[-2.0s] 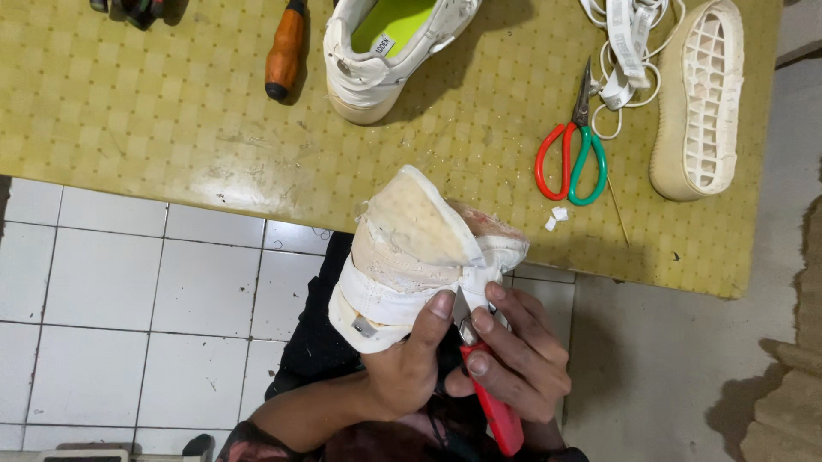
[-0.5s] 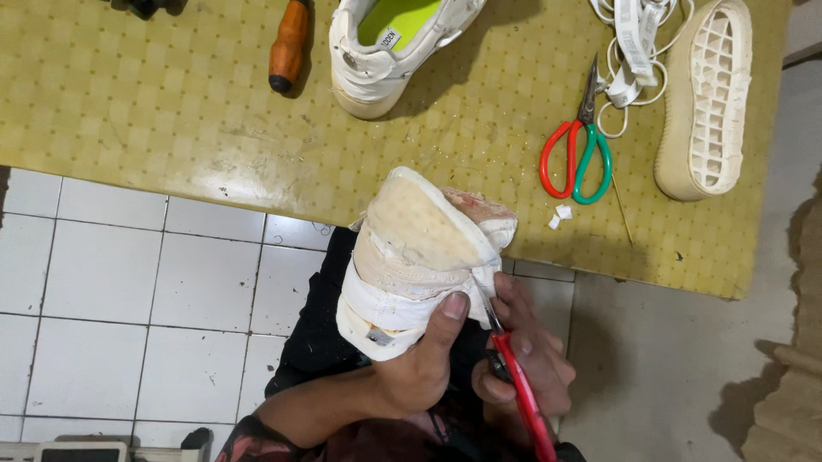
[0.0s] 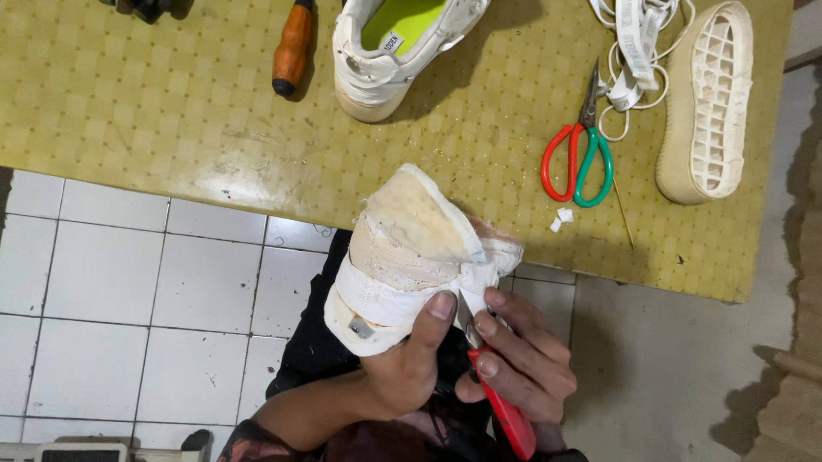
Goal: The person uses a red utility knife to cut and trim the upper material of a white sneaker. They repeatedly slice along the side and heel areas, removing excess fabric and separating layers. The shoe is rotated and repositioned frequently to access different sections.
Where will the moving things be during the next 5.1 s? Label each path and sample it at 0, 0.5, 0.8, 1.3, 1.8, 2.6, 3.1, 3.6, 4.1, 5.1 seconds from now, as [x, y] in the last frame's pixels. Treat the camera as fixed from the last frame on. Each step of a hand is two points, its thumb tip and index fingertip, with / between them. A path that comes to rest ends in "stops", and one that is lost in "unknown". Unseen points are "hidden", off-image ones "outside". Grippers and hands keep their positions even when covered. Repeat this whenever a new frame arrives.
red utility knife: [497, 385] [494, 385] [511, 389] [492, 391] [489, 392] [500, 394] [494, 394] [499, 401] [512, 399] [508, 401]
white sneaker upper without sole: [415, 261] [414, 264] [419, 265] [417, 265] [414, 267] [416, 268] [416, 270] [416, 275] [425, 284] [413, 276]
left hand: [445, 303]/[438, 255] [448, 310]/[449, 261] [452, 312]/[450, 262] [449, 310]/[451, 264] [444, 309]/[440, 260] [447, 311]/[446, 264] [447, 315]/[446, 265] [452, 322]/[458, 275] [470, 332]/[482, 283] [454, 324]/[469, 279]
right hand: [466, 393]/[485, 364] [463, 390]/[484, 366] [488, 402]/[514, 366] [460, 388]/[480, 364] [460, 388]/[474, 369] [473, 400]/[495, 373] [470, 396]/[489, 379] [466, 410]/[498, 383] [492, 395]/[513, 344] [474, 408]/[493, 376]

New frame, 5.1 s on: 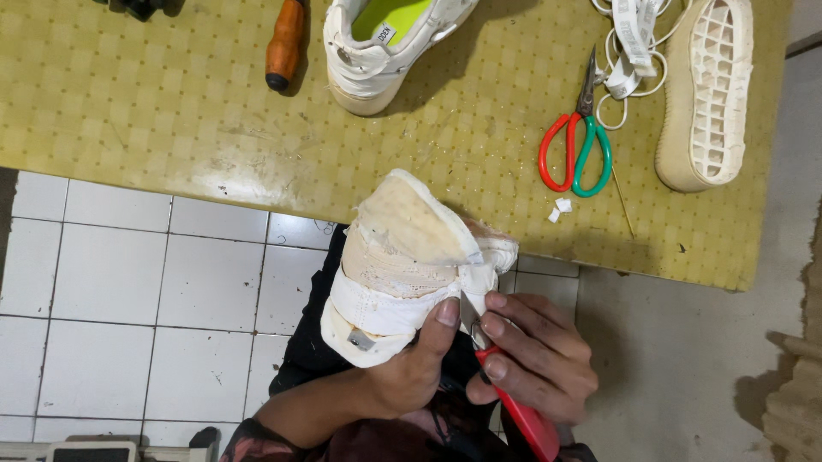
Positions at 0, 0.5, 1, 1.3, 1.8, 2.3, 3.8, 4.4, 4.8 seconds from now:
right hand: [475, 398]/[493, 365] [469, 385]/[483, 361] [484, 380]/[502, 359] [478, 380]/[497, 354] [468, 382]/[483, 359] [490, 371]/[516, 352] [491, 372]/[515, 352] [465, 389]/[480, 364] [466, 382]/[482, 363]

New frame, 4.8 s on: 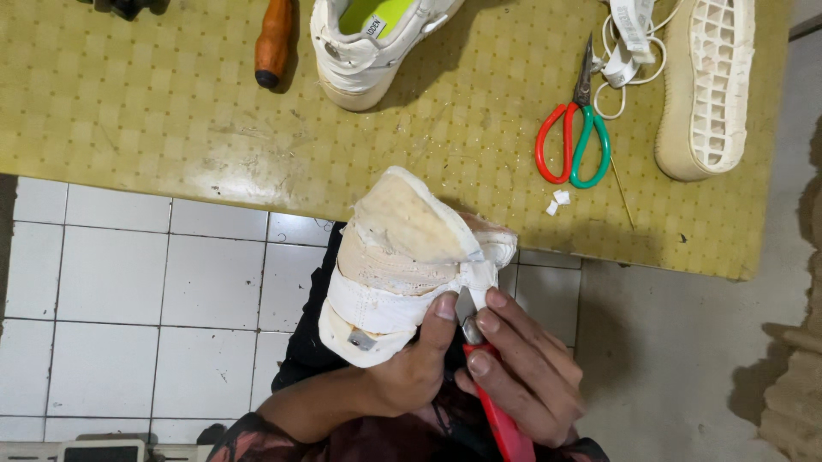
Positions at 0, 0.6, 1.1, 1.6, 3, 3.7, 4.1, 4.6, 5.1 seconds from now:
red utility knife: [492, 390] [516, 388] [498, 387] [514, 386] [501, 391] [517, 387] [501, 386] stops
left hand: [453, 315]/[467, 271] [465, 311]/[480, 273] [451, 311]/[466, 267] [457, 311]/[476, 274] [451, 309]/[457, 261] [455, 307]/[472, 270] [450, 304]/[454, 259] [459, 312]/[473, 272] [454, 312]/[459, 274]
right hand: [462, 381]/[477, 362] [491, 367]/[510, 356] [464, 380]/[478, 356] [491, 359]/[512, 354] [463, 384]/[484, 361] [484, 363]/[502, 344] [462, 374]/[483, 353] [462, 373]/[486, 353] [462, 388]/[484, 352]

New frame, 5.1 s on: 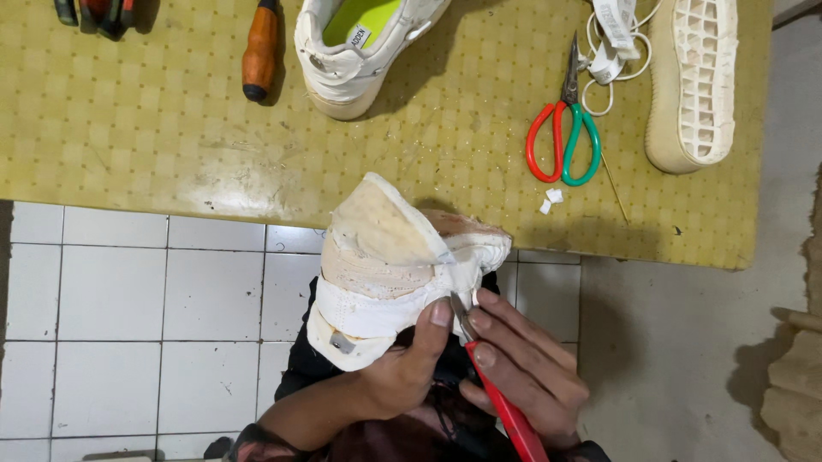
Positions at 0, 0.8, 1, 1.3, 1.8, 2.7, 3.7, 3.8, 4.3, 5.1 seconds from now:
red utility knife: [496, 388] [511, 389] [513, 389] [518, 389] [574, 339] [549, 198] [510, 280] [510, 281] [503, 279] [502, 277]
white sneaker upper without sole: [398, 269] [403, 270] [401, 267] [404, 271] [431, 252] [447, 159] [447, 137] [444, 137] [441, 134] [438, 134]
left hand: [447, 316]/[451, 277] [454, 316]/[467, 278] [452, 315]/[466, 269] [461, 334]/[470, 296] [383, 338]/[427, 263] [424, 307]/[426, 261] [450, 247]/[465, 180] [450, 245]/[464, 180] [448, 243]/[464, 182] [443, 247]/[460, 179]
right hand: [458, 391]/[478, 354] [486, 375]/[501, 346] [480, 371]/[500, 350] [484, 386]/[504, 348] [573, 315]/[581, 308] [480, 201]/[540, 182] [494, 275]/[510, 255] [492, 275]/[506, 254] [483, 275]/[497, 254] [483, 270]/[496, 249]

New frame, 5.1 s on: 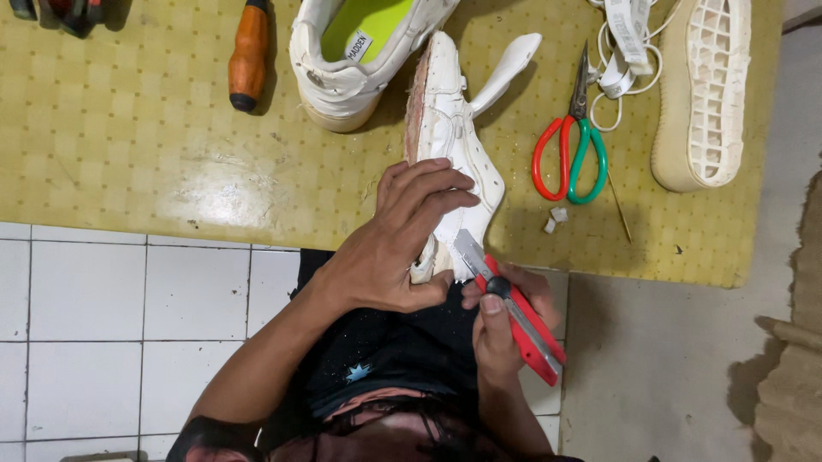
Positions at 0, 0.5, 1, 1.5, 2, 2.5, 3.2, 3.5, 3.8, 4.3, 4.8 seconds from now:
red utility knife: [512, 309] [507, 313] [497, 321] [537, 315] [500, 297] [502, 318] [564, 297] [560, 291] [560, 286] [560, 274] [563, 274]
white sneaker upper without sole: [451, 160] [451, 160] [453, 165] [445, 200] stops
left hand: [452, 280]/[473, 211] [449, 281]/[473, 209] [452, 278]/[474, 212] [464, 308]/[462, 266] [434, 301]/[424, 282] [431, 295]/[427, 285] [413, 286]/[415, 283] [420, 289]/[419, 282] [418, 291]/[418, 284] [447, 290]/[429, 275] [436, 278]/[427, 276]
right hand: [493, 303]/[505, 278] [484, 309]/[500, 285] [470, 317]/[489, 293] [508, 304]/[540, 302] [456, 293]/[501, 278] [476, 334]/[488, 305] [531, 310]/[523, 290] [518, 296]/[515, 279] [516, 292]/[515, 275] [521, 284]/[518, 267] [527, 288]/[529, 261]

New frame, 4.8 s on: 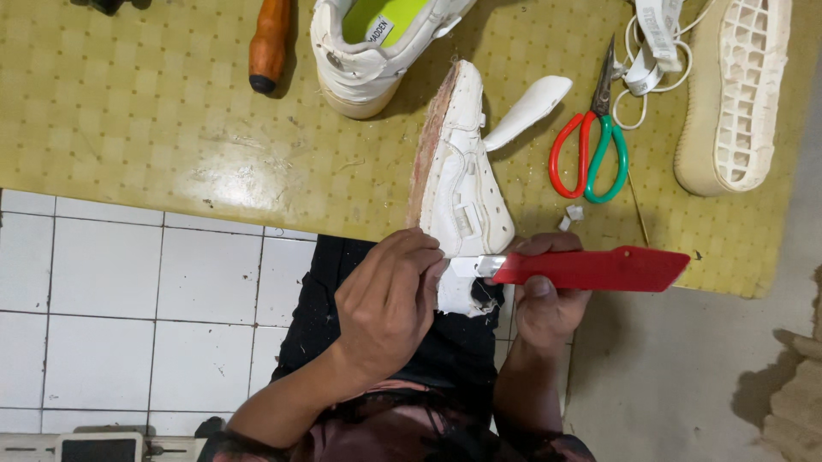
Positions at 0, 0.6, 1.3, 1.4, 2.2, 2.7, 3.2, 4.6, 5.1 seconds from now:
red utility knife: [575, 269] [586, 278] [579, 256] [580, 260] [575, 263] [580, 272] [586, 250] [587, 270] [592, 258]
left hand: [445, 265]/[436, 263] [451, 260]/[448, 262] [447, 263]/[445, 265] [450, 266]/[441, 262] [445, 259]/[436, 262] [443, 258]/[431, 261] [448, 258]/[436, 262] [444, 250]/[435, 258] [450, 249]/[444, 252]
right hand: [537, 282]/[540, 255] [536, 282]/[528, 259] [544, 269]/[533, 249] [539, 271]/[531, 249] [529, 270]/[530, 252] [530, 279]/[535, 257] [548, 258]/[541, 243] [535, 273]/[535, 253] [551, 259]/[543, 245]

